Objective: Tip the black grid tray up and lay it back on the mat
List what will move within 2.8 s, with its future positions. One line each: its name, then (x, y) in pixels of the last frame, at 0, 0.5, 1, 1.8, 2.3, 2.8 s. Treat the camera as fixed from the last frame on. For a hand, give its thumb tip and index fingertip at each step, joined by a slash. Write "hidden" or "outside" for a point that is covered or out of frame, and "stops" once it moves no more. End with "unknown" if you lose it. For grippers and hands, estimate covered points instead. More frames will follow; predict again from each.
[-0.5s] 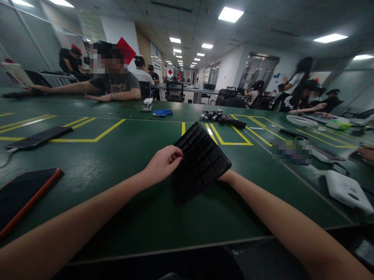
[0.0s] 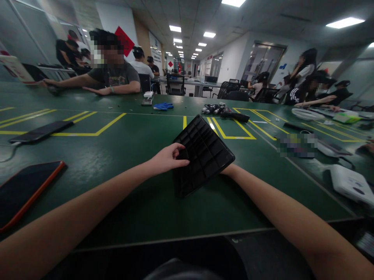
black grid tray: (202, 155) (179, 139) (135, 137) (133, 137) (133, 137) (137, 136)
left hand: (188, 164)/(185, 152) (171, 143)/(162, 142) (139, 129)/(138, 131) (179, 152)/(179, 152) (171, 152)/(166, 157) (131, 122)/(127, 126)

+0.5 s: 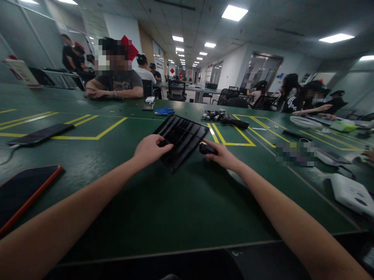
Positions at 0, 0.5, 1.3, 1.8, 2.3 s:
black grid tray: (180, 142) (136, 140) (134, 140) (134, 140) (138, 139)
left hand: (172, 147)/(163, 146) (141, 132)/(140, 134) (180, 156)/(180, 156) (171, 156)/(167, 161) (132, 125)/(129, 129)

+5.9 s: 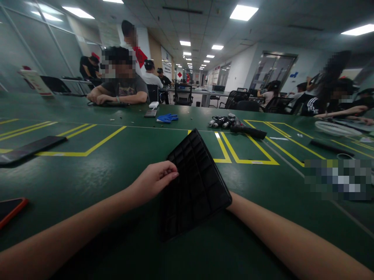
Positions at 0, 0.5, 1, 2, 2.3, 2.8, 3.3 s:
black grid tray: (194, 185) (193, 185) (179, 157) (139, 149) stops
small black plastic bracket: hidden hidden (209, 163) (236, 155) stops
left hand: (177, 176)/(175, 178) (176, 178)/(173, 171) (169, 160)/(162, 155) (186, 167)/(194, 162) (205, 212)/(215, 204) (186, 170)/(183, 171) (148, 135)/(151, 135)

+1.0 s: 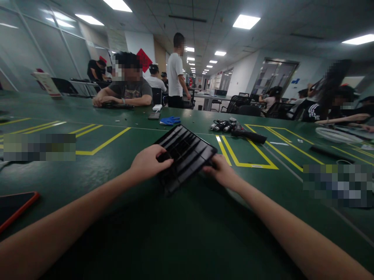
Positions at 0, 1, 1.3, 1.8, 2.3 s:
black grid tray: (182, 157) (146, 149) stops
small black plastic bracket: (210, 163) (235, 156) stops
left hand: (172, 160)/(165, 156) (188, 168)/(195, 164) (205, 210)/(215, 204) (188, 171)/(184, 172) (153, 136)/(156, 136)
right hand: (206, 165)/(202, 154) (200, 179)/(198, 168) (228, 158)/(229, 147) (237, 161)/(238, 154) (236, 161)/(238, 154)

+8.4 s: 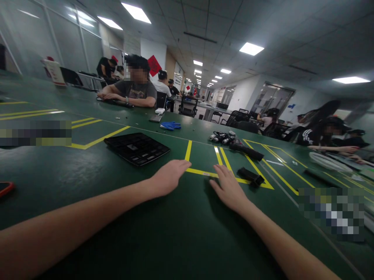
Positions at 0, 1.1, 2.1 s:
small black plastic bracket: (250, 177) (250, 177) (244, 173)
left hand: (176, 169)/(189, 162) (220, 263)/(220, 256) (178, 178)/(183, 167)
right hand: (213, 179)/(215, 167) (195, 202)/(193, 216) (244, 175)/(246, 169)

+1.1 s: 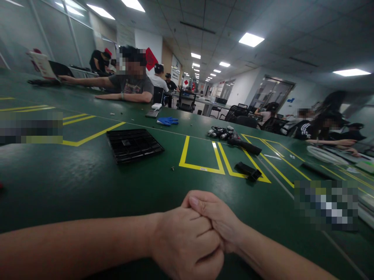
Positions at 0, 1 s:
small black plastic bracket: (248, 172) (241, 168)
left hand: (214, 259)/(215, 252) (174, 174)/(180, 163)
right hand: (189, 199)/(187, 213) (242, 170)/(244, 164)

